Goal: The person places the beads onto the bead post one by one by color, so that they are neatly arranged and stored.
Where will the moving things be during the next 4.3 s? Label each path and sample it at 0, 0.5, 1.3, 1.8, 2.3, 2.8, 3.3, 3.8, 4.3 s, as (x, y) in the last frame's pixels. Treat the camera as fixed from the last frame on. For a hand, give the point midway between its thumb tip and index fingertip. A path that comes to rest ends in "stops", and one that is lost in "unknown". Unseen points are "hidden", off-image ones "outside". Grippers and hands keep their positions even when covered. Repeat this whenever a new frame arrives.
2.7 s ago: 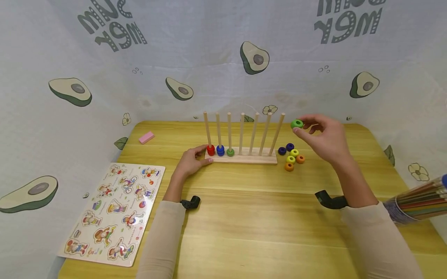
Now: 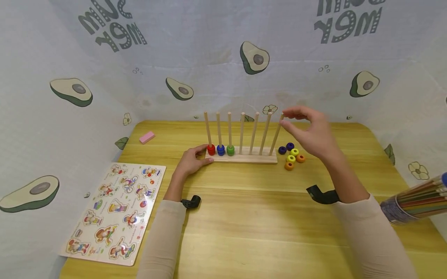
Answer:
orange wooden bead: (289, 166) (289, 166) (289, 166) (290, 166) (292, 164) (298, 145) (281, 118) (254, 110) (246, 110)
right hand: (291, 117) (311, 141) (302, 162) (299, 167) (301, 165) (306, 145) (289, 119) (262, 109) (253, 110)

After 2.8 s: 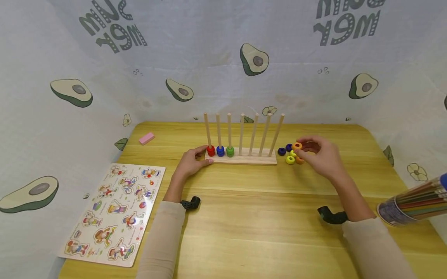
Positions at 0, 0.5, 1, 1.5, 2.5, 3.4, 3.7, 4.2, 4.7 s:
orange wooden bead: (298, 146) (281, 119) (254, 111) (245, 112) (240, 153) stops
right hand: (305, 146) (289, 120) (262, 110) (253, 112) (259, 113) (310, 132) (312, 144) (310, 153) (309, 157)

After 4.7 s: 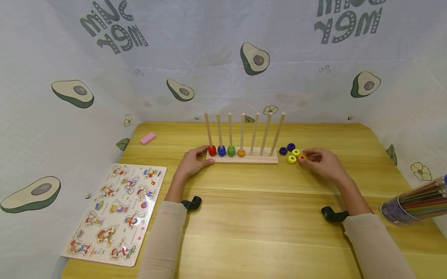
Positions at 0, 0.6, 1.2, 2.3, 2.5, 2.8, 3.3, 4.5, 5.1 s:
orange wooden bead: (302, 159) (303, 158) (306, 140) (252, 109) (246, 111) (244, 112) (242, 150) stops
right hand: (311, 157) (310, 159) (313, 140) (259, 110) (254, 111) (251, 113) (251, 116) (306, 125) (306, 146)

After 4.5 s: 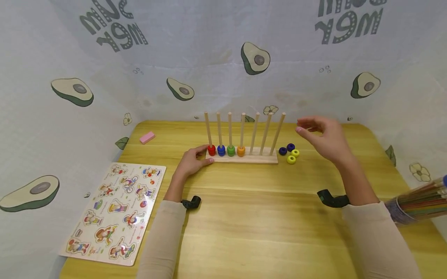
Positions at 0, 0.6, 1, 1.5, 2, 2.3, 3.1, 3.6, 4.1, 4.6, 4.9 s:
yellow wooden bead: (291, 160) (291, 160) (291, 160) (291, 160) (293, 160) (296, 156) (295, 119) (271, 109) (261, 113) (252, 151) (252, 151)
right hand: (306, 125) (306, 146) (303, 154) (300, 159) (301, 160) (305, 156) (304, 119) (280, 109) (268, 114) (266, 115) (269, 112)

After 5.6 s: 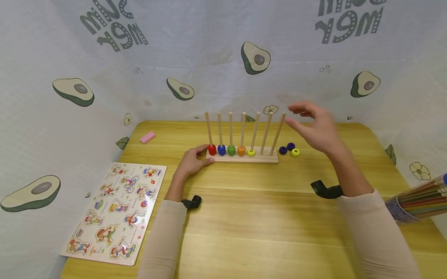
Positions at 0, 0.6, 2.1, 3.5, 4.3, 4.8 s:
yellow wooden bead: (295, 153) (295, 153) (298, 152) (274, 108) (258, 113) (252, 150)
right hand: (296, 113) (307, 136) (305, 151) (283, 107) (266, 112) (269, 112)

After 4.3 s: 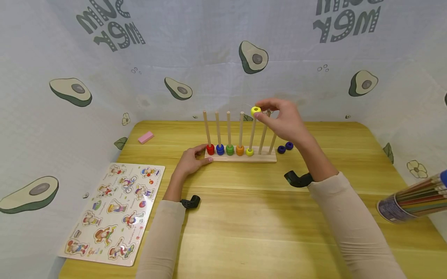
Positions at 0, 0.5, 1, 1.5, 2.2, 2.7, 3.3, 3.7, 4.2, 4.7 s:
yellow wooden bead: (256, 112) (251, 149) stops
dark purple wooden bead: (289, 146) (289, 146) (289, 146) (289, 146) (289, 146) (289, 146) (290, 146) (296, 140) (302, 114) (281, 105)
right hand: (264, 110) (267, 110) (290, 107) (307, 119) (303, 135) (300, 140) (298, 145) (304, 138) (310, 114) (290, 104)

